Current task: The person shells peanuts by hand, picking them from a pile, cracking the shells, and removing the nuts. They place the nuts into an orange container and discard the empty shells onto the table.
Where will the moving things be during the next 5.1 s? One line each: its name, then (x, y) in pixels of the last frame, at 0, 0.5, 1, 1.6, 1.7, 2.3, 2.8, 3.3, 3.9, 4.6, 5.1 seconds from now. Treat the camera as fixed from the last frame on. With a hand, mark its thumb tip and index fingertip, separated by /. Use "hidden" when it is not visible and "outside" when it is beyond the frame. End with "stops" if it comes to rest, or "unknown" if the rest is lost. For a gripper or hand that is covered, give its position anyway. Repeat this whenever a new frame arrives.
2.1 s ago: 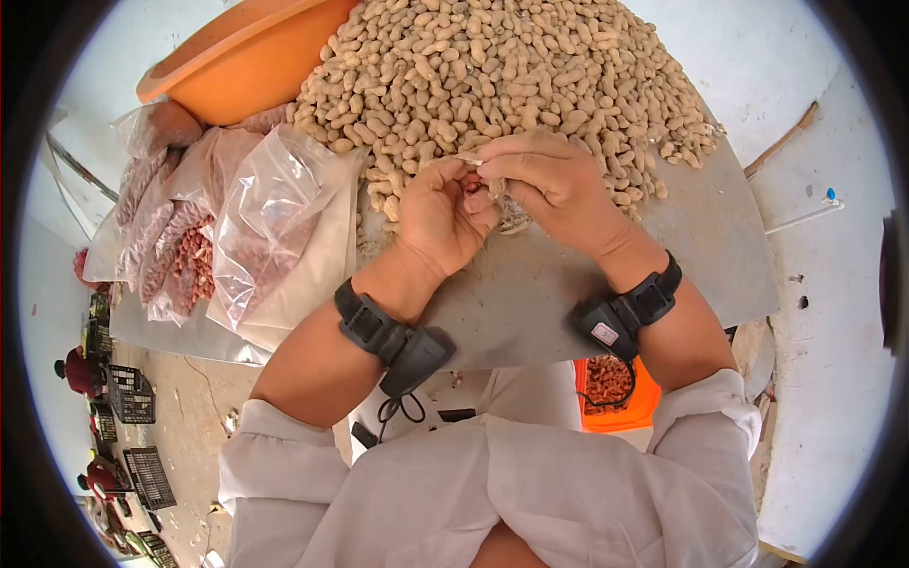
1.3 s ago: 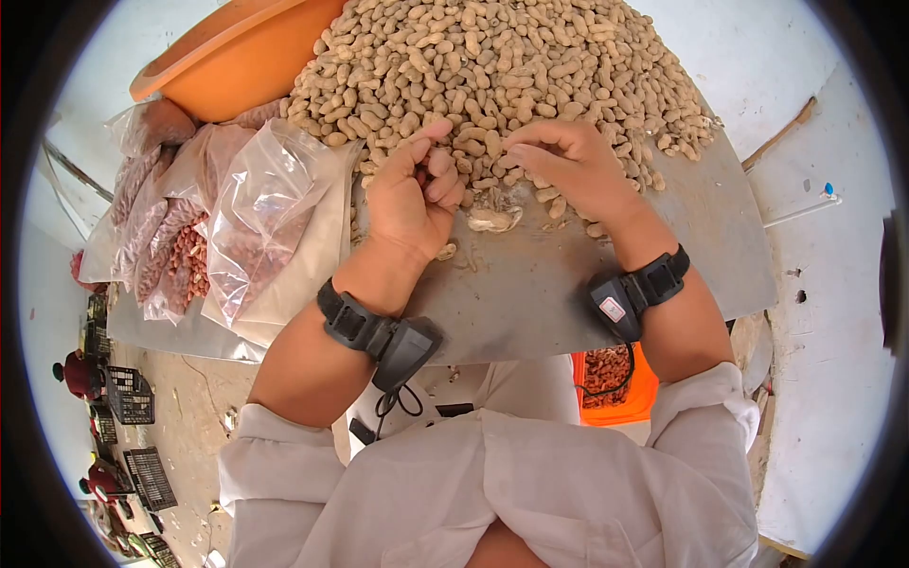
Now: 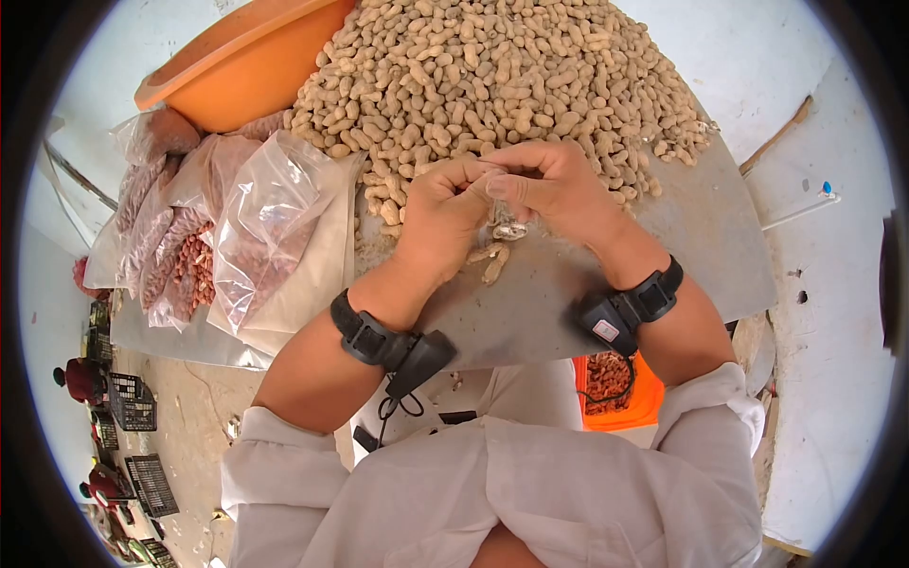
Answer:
handful of red peanut kernels: hidden hidden (463, 195) (455, 189) (454, 188) (447, 182) hidden hidden hidden (466, 193) (460, 192)
peanut pod: (493, 173) (497, 158) (492, 169) (516, 157) (519, 163) hidden hidden hidden hidden hidden hidden
peanut pod: hidden hidden hidden hidden hidden hidden hidden (491, 157) (498, 163) (483, 165) (473, 163)
left hand: (500, 177)/(510, 181) (483, 158)/(505, 164) (469, 156)/(485, 164) (467, 160)/(487, 159) (460, 154)/(481, 156) (441, 144)/(466, 149) (459, 150)/(471, 150) (489, 162)/(492, 148) (489, 163)/(498, 158) (465, 154)/(482, 159) (460, 155)/(476, 164)
right hand: (492, 189)/(479, 170) (506, 177)/(496, 147) (502, 182)/(489, 160) (519, 175)/(505, 155) (522, 180)/(510, 161) (512, 175)/(493, 165) (510, 187)/(506, 179) (510, 163)/(498, 157) (508, 161)/(500, 162) (504, 167)/(499, 153) (501, 175)/(490, 164)

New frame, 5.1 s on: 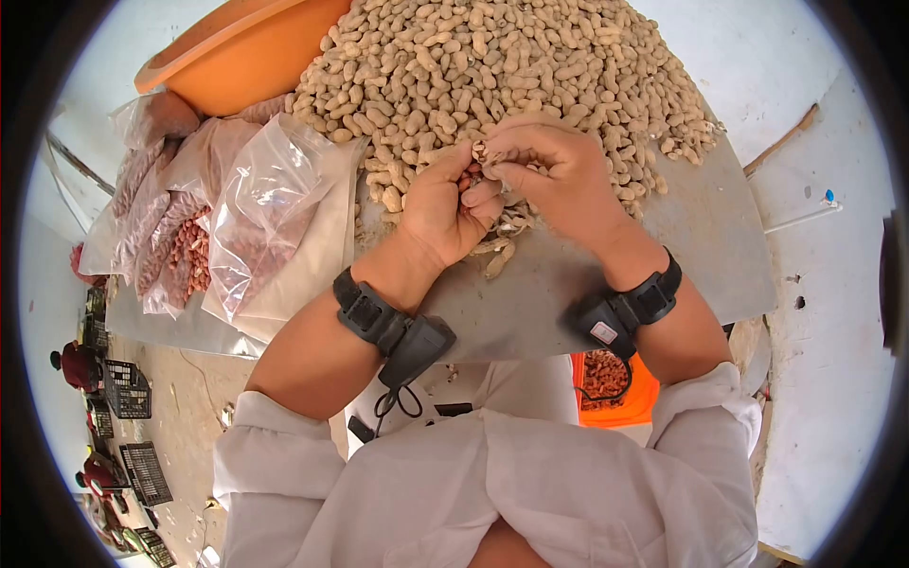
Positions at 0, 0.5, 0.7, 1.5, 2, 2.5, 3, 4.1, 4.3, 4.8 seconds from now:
peanut pod: (480, 151) (496, 163) (503, 157) stops
left hand: (466, 143)/(483, 152) (481, 145)/(495, 160) (487, 145)/(499, 159) (507, 160)/(520, 149) (509, 174)/(510, 159) (510, 170)/(512, 159) (498, 163)/(507, 162) (503, 172)/(500, 158) stops
right hand: (509, 163)/(498, 152) (507, 164)/(492, 150) (512, 160)/(501, 152) (523, 141)/(504, 152) (519, 148)/(513, 147) (514, 143)/(504, 154) (511, 155)/(500, 153) (515, 157)/(503, 158) (514, 157)/(501, 149) (520, 151)/(513, 149)

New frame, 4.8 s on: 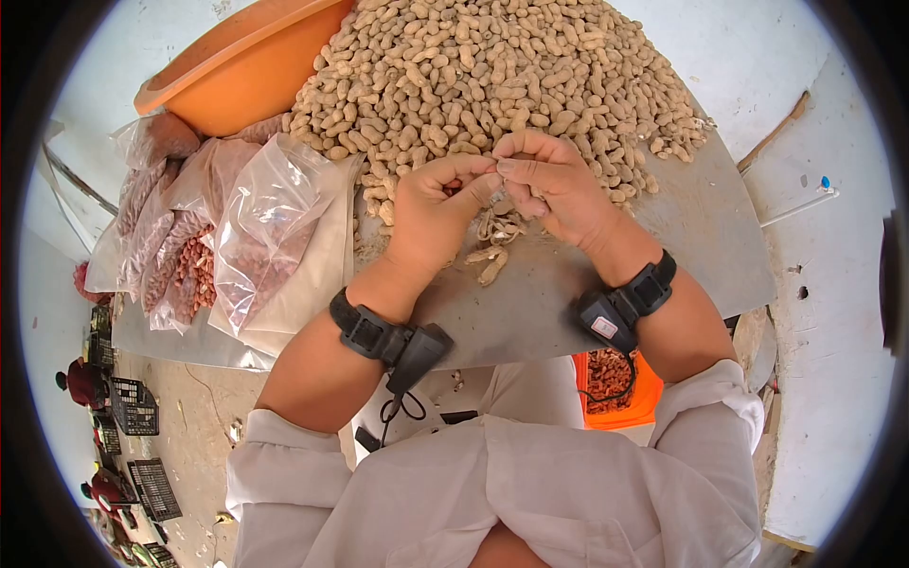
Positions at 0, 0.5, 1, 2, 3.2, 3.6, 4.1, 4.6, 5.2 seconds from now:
handful of red peanut kernels: (453, 185) hidden hidden (460, 188) hidden (467, 199) hidden hidden hidden
peanut pod: (497, 166) (496, 171) hidden hidden (497, 165) (484, 179) hidden hidden hidden
left hand: (496, 179)/(492, 166) (461, 158)/(475, 162) (447, 149)/(464, 155) (498, 179)/(504, 176) (477, 163)/(487, 170) (466, 159)/(477, 179) (444, 149)/(462, 171) (459, 155)/(475, 161) (468, 159)/(483, 159)
right hand: (506, 161)/(499, 159) (508, 169)/(498, 163) (506, 181)/(498, 182) (496, 156)/(468, 154) (505, 164)/(498, 158) (492, 185)/(478, 171) (521, 181)/(520, 165) (525, 183)/(522, 177) (526, 174)/(513, 161)

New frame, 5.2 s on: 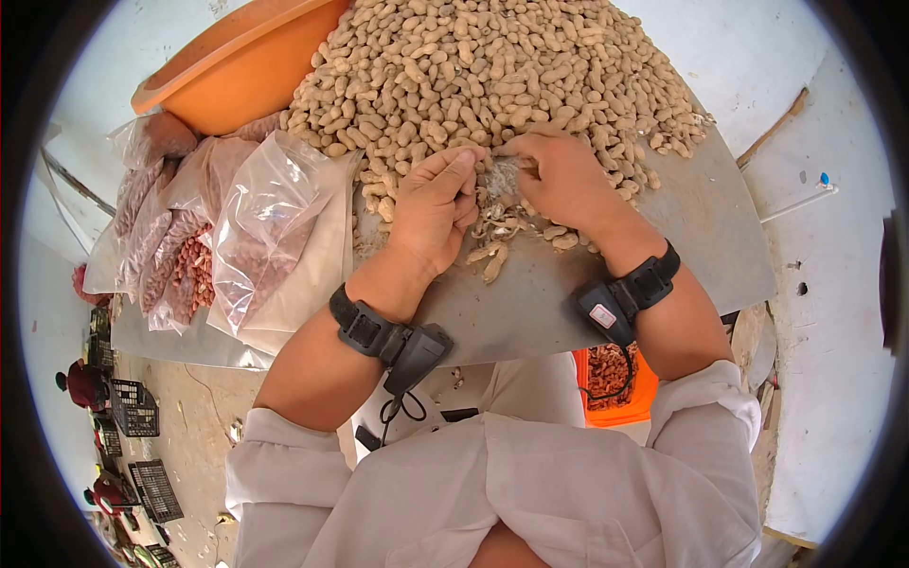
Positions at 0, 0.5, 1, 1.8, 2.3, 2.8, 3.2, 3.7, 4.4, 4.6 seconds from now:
left hand: (468, 154)/(483, 154) (483, 158)/(496, 153) (489, 164)/(493, 167) (486, 160)/(494, 155) (486, 158)/(499, 151) (490, 161)/(503, 158) (485, 159)/(504, 166) (484, 159)/(502, 164) (503, 173)/(509, 175) (504, 177)/(507, 180)
right hand: (526, 170)/(514, 156) (504, 165)/(498, 140) (502, 158)/(493, 146) (502, 156)/(491, 150) (503, 158)/(489, 139) (495, 168)/(479, 155) (492, 178)/(476, 154) (493, 175)/(475, 147) (480, 171)/(483, 158) (478, 165)/(487, 169)

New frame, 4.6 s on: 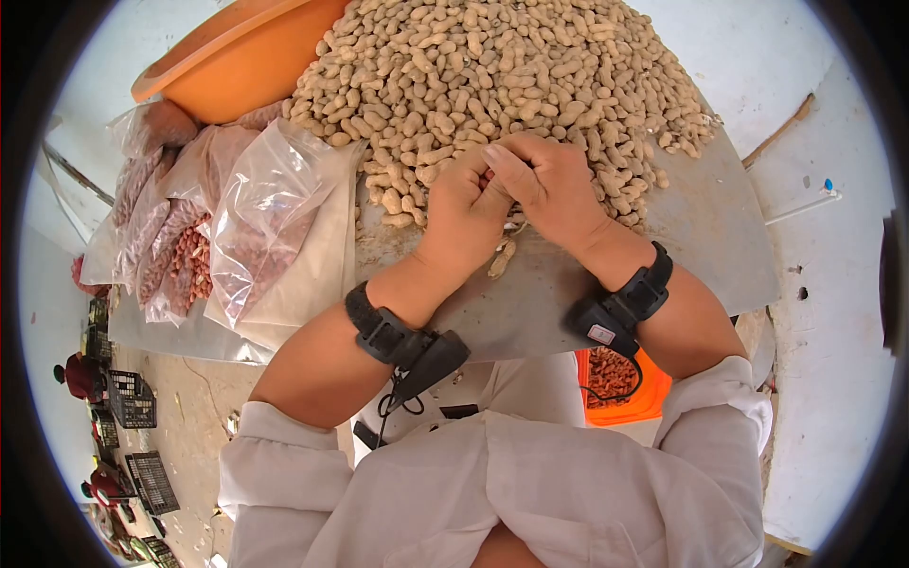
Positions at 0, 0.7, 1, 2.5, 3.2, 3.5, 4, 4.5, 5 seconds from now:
left hand: (515, 171)/(517, 174) (488, 144)/(507, 157) (486, 140)/(506, 159) (478, 138)/(499, 151) (473, 146)/(489, 164) (494, 152)/(495, 160) (494, 161)/(498, 164) (500, 162)/(509, 163) (509, 163)/(518, 160)
right hand: (489, 158)/(497, 162) (495, 164)/(480, 147) (494, 160)/(482, 145) (514, 140)/(486, 139) (509, 146)/(490, 133) (512, 148)/(491, 141) (505, 158)/(492, 139) (511, 136)/(500, 147) (523, 127)/(511, 143)

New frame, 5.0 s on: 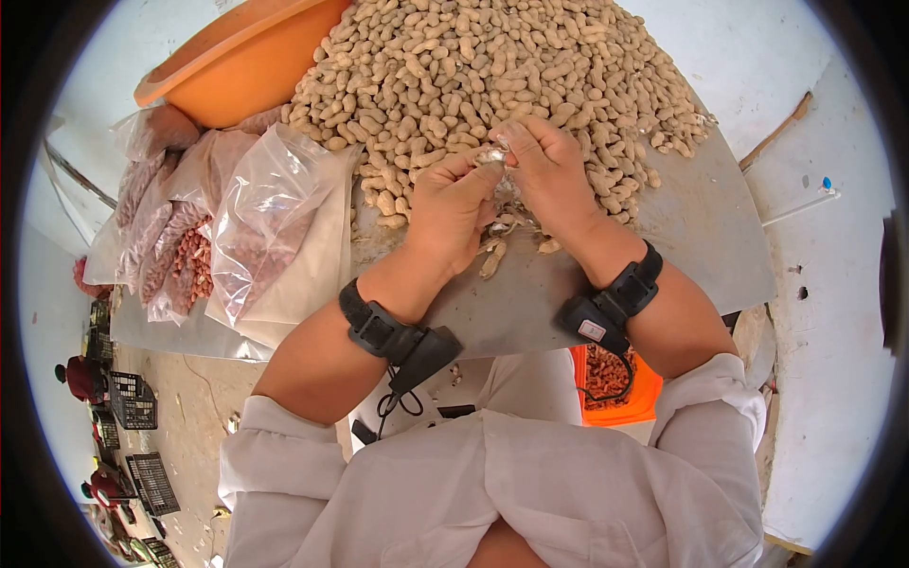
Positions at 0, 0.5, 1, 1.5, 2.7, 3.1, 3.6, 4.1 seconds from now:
peanut pod: (497, 153) (517, 142) hidden hidden hidden hidden hidden hidden
left hand: (496, 164)/(505, 161) (502, 170)/(512, 157) (486, 150)/(497, 169) (446, 139)/(463, 151) (462, 148)/(475, 144) (465, 150)/(474, 145) (481, 158)/(492, 146) (502, 167)/(498, 138)
right hand: (510, 129)/(499, 145) (525, 121)/(523, 122) (494, 148)/(494, 138) (524, 137)/(523, 145) (553, 166)/(545, 159) (549, 155)/(543, 145) (500, 164)/(492, 144) (502, 164)/(491, 146)

